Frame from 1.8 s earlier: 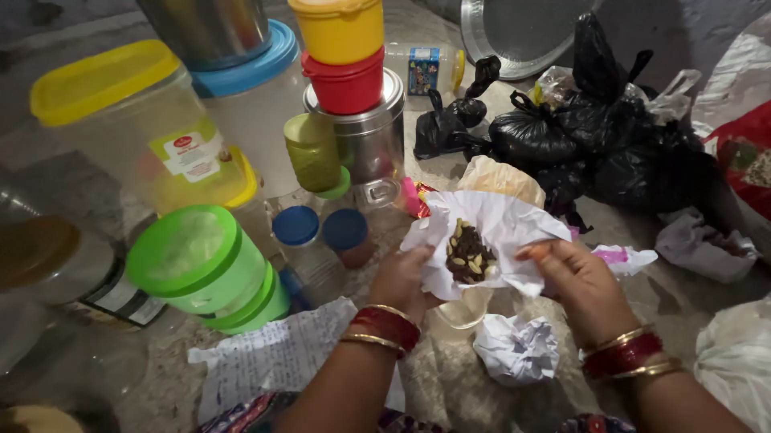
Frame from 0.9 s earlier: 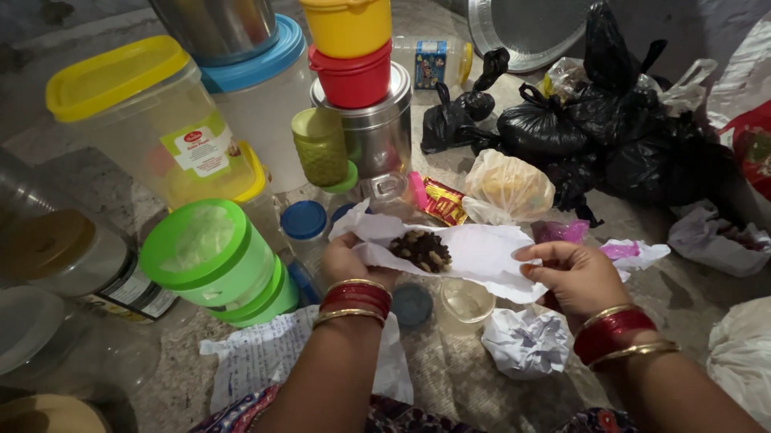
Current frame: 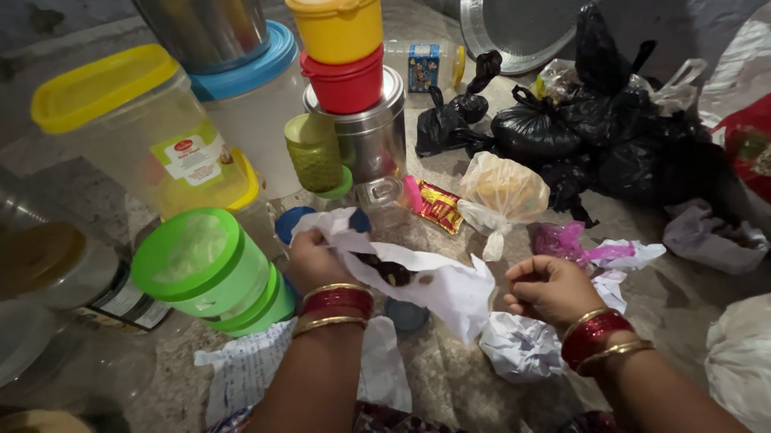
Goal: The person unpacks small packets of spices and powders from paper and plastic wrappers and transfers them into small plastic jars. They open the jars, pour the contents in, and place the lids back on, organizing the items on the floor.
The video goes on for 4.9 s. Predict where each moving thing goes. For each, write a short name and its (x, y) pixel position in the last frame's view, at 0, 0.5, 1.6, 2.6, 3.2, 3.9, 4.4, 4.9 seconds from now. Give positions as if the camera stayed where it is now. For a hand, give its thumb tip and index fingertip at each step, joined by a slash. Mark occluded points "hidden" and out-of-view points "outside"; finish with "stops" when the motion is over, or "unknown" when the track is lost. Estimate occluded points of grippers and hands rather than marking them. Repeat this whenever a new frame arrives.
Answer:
white paper wrapper of whole spices: (412, 272) (412, 251) (462, 242) (419, 243) (392, 307) (300, 389) (306, 383) (296, 375)
pile of dark whole spices: (387, 269) (435, 283) (466, 309) stops
left hand: (311, 227)/(330, 217) (367, 222)/(366, 212) (432, 206)/(429, 184) (348, 216)/(359, 190) (294, 293)/(285, 276) (208, 367)/(262, 341) (229, 367)/(229, 365) (298, 358)/(316, 342)
right hand: (513, 287)/(512, 277) (493, 293)/(490, 267) (507, 254)/(493, 261) (487, 268)/(484, 268) (488, 280)/(480, 268) (387, 355)/(361, 281) (375, 379)/(345, 309) (402, 333)/(395, 281)

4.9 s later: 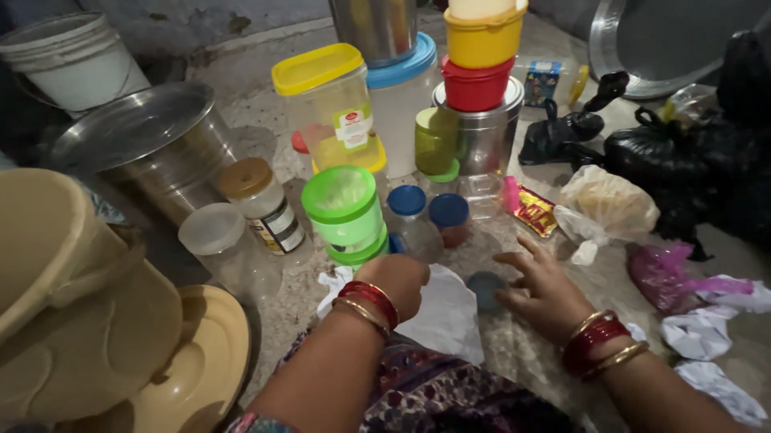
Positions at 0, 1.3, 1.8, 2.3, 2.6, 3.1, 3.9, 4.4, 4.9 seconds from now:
pile of dark whole spices: (551, 300) (551, 300) (551, 309) (543, 290) (539, 257) (529, 244) hidden hidden hidden
small clear plastic jar: (551, 294) (551, 294) (556, 300) (549, 280) (544, 249) (535, 232) (547, 252) (554, 270) (555, 269)
grey-blue round lid: (487, 291) (487, 291) (487, 291) (487, 291) hidden hidden (616, 250) (570, 279) (564, 265)
left hand: (408, 289)/(420, 284) (544, 328)/(547, 261) (547, 333)/(548, 267) (551, 317)/(534, 266) (555, 283)/(523, 231) (547, 267)/(515, 212) (561, 287)/(542, 229) (573, 315)/(553, 237) (557, 300)/(563, 217)
right hand: (494, 294)/(494, 253) (576, 330)/(595, 276) (570, 332)/(562, 278) (641, 311)/(615, 270) (606, 309)/(606, 289) (530, 324)/(522, 317) (649, 244)/(633, 239) (579, 256)/(560, 255) (571, 257)/(567, 245)

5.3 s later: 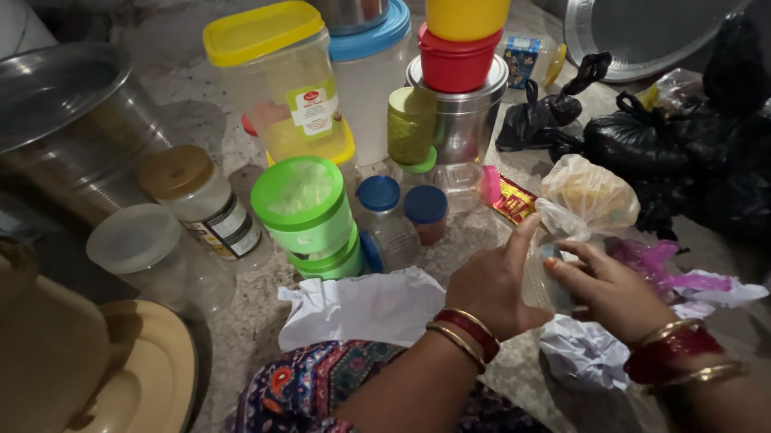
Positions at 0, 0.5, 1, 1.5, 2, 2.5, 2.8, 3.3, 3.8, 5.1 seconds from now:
small clear plastic jar: (542, 279) (549, 277) (469, 239) (166, 326) outside outside outside outside hidden hidden
grey-blue round lid: (553, 265) (556, 265) (484, 240) (176, 302) (3, 423) outside outside outside hidden hidden
left hand: (550, 317)/(532, 213) (555, 321)/(537, 214) (498, 285)/(436, 163) (205, 361)/(55, 223) outside outside outside outside outside (762, 397)/(726, 315)
right hand: (554, 264)/(552, 246) (549, 268)/(554, 233) (461, 261)/(489, 179) (197, 352)/(214, 218) outside/(46, 340) (47, 417)/(47, 405) outside outside outside/(1, 359) outside

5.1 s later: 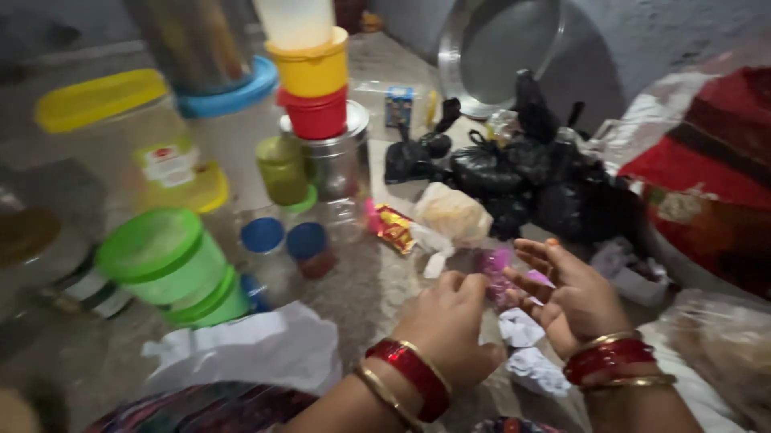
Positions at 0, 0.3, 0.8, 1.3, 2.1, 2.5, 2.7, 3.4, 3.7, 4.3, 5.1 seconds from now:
small jar with red powder residue: (313, 260) (313, 260) (313, 260) (313, 260) (313, 260) (314, 261) (314, 261) (316, 262) (331, 275) (444, 302) (449, 299)
dark blue round lid: (306, 239) (306, 239) (306, 239) (306, 239) (306, 239) (306, 239) (306, 239) (308, 246) (333, 259) (421, 296) (418, 286)
left hand: (495, 354)/(477, 296) (495, 348)/(482, 288) (416, 337)/(419, 288) (389, 315)/(388, 270) (358, 292)/(348, 250) (334, 263)/(312, 220) (315, 248)/(289, 219) (317, 263)/(286, 227) (341, 272)/(311, 240) (420, 321)/(408, 262) (423, 304)/(413, 258)
right hand: (554, 243)/(523, 248) (520, 249)/(501, 249) (476, 272)/(471, 271) (453, 293)/(466, 275) (452, 277)/(476, 252) (538, 245)/(542, 238) (557, 242)/(552, 244) (475, 262)/(473, 263) (461, 273)/(465, 267) (423, 338)/(429, 263) (425, 333)/(433, 264)

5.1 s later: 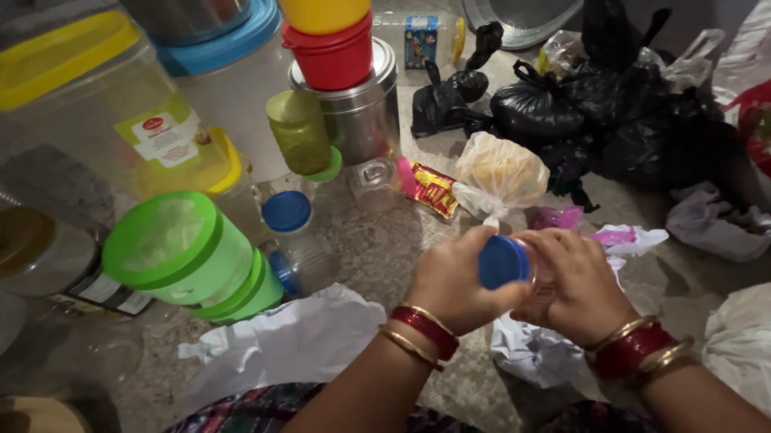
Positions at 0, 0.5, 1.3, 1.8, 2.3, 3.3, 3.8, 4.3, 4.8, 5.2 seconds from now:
small jar with red powder residue: (534, 274) (526, 273) (479, 289) stops
dark blue round lid: (502, 263) (496, 258) (455, 262) (422, 290) (405, 287) stops
white paper packet of red chili powder: (596, 289) (596, 289) (596, 289) (596, 289) (596, 289) (587, 283) (583, 287) (562, 261) (509, 256) (501, 249)
left hand: (522, 290)/(497, 229) (517, 278)/(479, 228) (466, 250)/(444, 239) (423, 262)/(397, 255) (545, 317)/(546, 295) (561, 344)/(572, 325) (558, 319)/(559, 303) (562, 310)/(537, 287) (492, 260)/(477, 248) (479, 249)/(474, 251)
right hand: (509, 316)/(518, 234) (506, 314)/(513, 235) (480, 315)/(486, 253) (575, 266)/(575, 229) (652, 297)/(656, 269) (602, 317)/(611, 312) (576, 307)/(580, 298) (566, 274)/(558, 273) (509, 267)/(508, 274) (523, 233)/(516, 239)

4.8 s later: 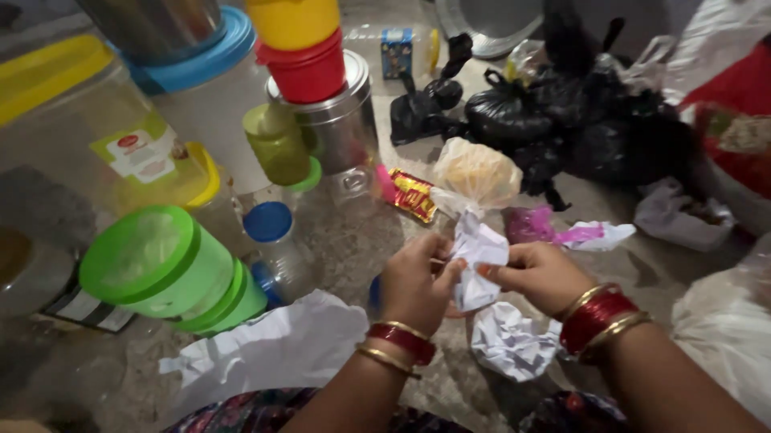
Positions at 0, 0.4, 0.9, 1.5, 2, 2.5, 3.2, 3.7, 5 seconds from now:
white paper packet of red chili powder: (477, 259) (475, 254) (456, 243) (468, 250) (486, 229) (476, 235) (468, 226) (474, 240) (454, 245)
left hand: (462, 263)/(447, 252) (452, 253)/(448, 255) (411, 249)/(412, 241) (412, 232)/(417, 230) (475, 246)/(451, 231) (450, 240)/(439, 237) (383, 233)/(384, 236) (413, 222)/(419, 213) (382, 234)/(391, 202)
right hand: (480, 269)/(482, 275) (494, 235)/(488, 242) (510, 238)/(503, 244) (491, 255)/(486, 250) (498, 243)/(498, 246) (494, 246)/(491, 242) (526, 242)/(517, 241) (509, 259)/(505, 258) (499, 264)/(490, 257)

